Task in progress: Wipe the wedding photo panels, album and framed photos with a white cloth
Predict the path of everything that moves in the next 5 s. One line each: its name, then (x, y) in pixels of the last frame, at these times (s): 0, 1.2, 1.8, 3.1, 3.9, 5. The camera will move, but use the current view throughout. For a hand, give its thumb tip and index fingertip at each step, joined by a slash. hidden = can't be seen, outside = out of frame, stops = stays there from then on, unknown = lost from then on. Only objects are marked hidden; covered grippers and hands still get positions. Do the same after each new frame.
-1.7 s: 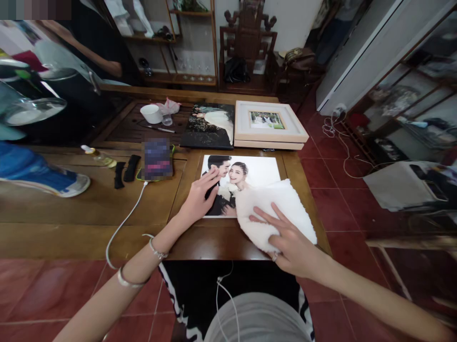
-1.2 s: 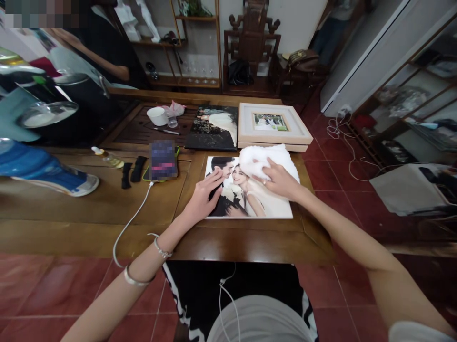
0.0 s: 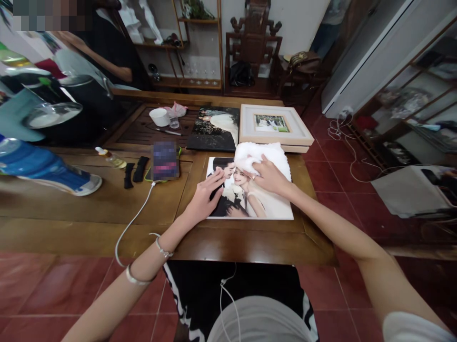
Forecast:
white cloth: (262, 162) (257, 182) (263, 172) (242, 163) (276, 177) (276, 189)
right hand: (248, 173)/(250, 179) (246, 202)/(242, 203) (250, 186)/(249, 189) (224, 169)/(237, 179) (263, 196)/(269, 204) (265, 210)/(272, 220)

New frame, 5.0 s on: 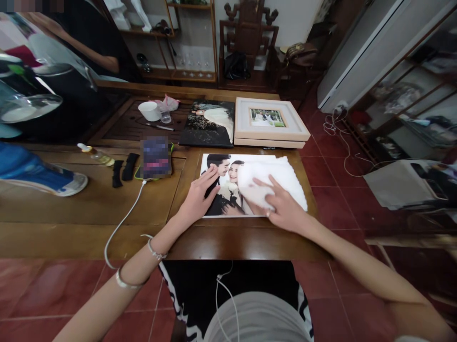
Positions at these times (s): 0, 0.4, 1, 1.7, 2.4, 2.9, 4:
white cloth: (272, 185) (276, 202) (274, 177) (264, 166) (257, 206) (258, 158) (254, 157)
right hand: (262, 207)/(268, 216) (268, 225)/(277, 237) (259, 190)/(269, 200) (253, 179)/(258, 186) (251, 236)/(251, 242) (244, 167)/(246, 174) (243, 171)/(239, 172)

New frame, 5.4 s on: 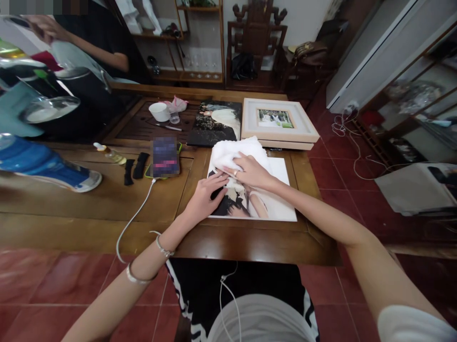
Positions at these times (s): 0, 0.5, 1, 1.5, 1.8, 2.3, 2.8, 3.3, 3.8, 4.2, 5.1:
white cloth: (239, 156) (281, 171) (275, 181) (279, 184) (270, 209) (274, 165) (264, 192) (260, 170) (268, 192) (248, 177) (283, 169)
left hand: (227, 189)/(232, 182) (226, 187)/(229, 173) (226, 188)/(229, 173) (226, 187)/(229, 173) (226, 187)/(230, 172) (226, 187)/(230, 172) (226, 187)/(229, 172) (225, 185)/(229, 172) (224, 185)/(229, 172) (219, 184)/(223, 163) (227, 188)/(231, 174)
right hand: (222, 167)/(236, 175) (266, 183)/(281, 194) (266, 200)/(276, 209) (267, 206)/(274, 216) (267, 235)/(268, 244) (259, 183)/(264, 190) (255, 216)/(254, 220) (248, 192)/(244, 193) (257, 216)/(256, 220) (236, 203)/(232, 202) (269, 181)/(284, 188)

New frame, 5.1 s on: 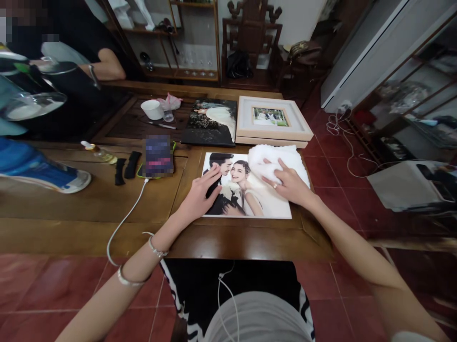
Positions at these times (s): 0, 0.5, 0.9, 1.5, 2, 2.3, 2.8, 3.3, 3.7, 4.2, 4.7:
white cloth: (278, 167) (272, 191) (266, 187) (264, 205) (255, 160) (255, 166) (252, 201) (249, 158) (256, 214) (246, 168) (260, 194)
left hand: (222, 186)/(226, 173) (222, 185)/(225, 172) (222, 186)/(227, 174) (222, 185)/(226, 173) (222, 186)/(227, 173) (222, 185)/(226, 172) (218, 184)/(226, 170) (220, 184)/(226, 171) (219, 183)/(225, 170) (208, 180)/(215, 162) (219, 184)/(226, 175)
right hand: (264, 179)/(280, 186) (261, 216)/(261, 224) (256, 208)/(259, 216) (253, 236)/(252, 241) (244, 174)/(241, 177) (242, 184)/(237, 184) (244, 232)/(243, 235) (235, 172)/(232, 173) (251, 250)/(251, 256) (233, 190)/(229, 190) (260, 220)/(261, 229)

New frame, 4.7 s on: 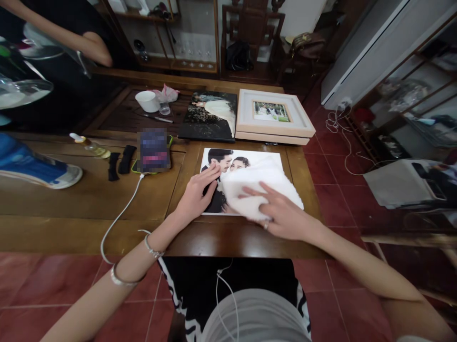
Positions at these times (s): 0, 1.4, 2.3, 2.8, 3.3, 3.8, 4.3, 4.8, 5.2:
white cloth: (261, 192) (270, 213) (273, 209) (266, 153) (256, 207) (243, 170) (268, 181) (233, 152) (281, 164)
left hand: (219, 181)/(225, 171) (219, 182)/(224, 168) (220, 182)/(224, 168) (220, 182)/(224, 168) (219, 182)/(224, 167) (211, 179)/(213, 155) (220, 183)/(227, 172) stops
right hand: (260, 218)/(261, 227) (262, 244)/(269, 255) (261, 238)/(267, 248) (248, 162)/(254, 171) (247, 243)/(249, 247) (231, 195)/(228, 196) (261, 204)/(271, 212) (215, 160)/(232, 169) (267, 173)/(282, 185)

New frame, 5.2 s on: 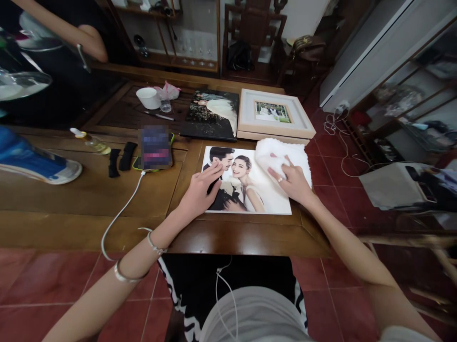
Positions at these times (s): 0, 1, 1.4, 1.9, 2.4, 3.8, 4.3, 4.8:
white cloth: (283, 163) (230, 173) (249, 194) (340, 210) (328, 198) (310, 140) (277, 170) (279, 175)
white wedding portrait panel with yellow stand: (245, 179) (245, 180) (241, 187) (297, 161) (248, 180) (239, 177) (242, 180) (242, 180)
left hand: (222, 181)/(229, 171) (188, 154)/(197, 153) (159, 146)/(191, 145) (221, 182)/(212, 166) (198, 166)/(209, 165) (221, 173)/(210, 158) (227, 185)/(225, 168) (218, 178)/(221, 164)
right hand: (268, 172)/(283, 184) (223, 200)/(225, 205) (238, 228)/(247, 235) (318, 186)/(347, 171) (326, 200)/(341, 191) (310, 173)/(303, 174) (267, 193)/(260, 191) (269, 199)/(258, 197)

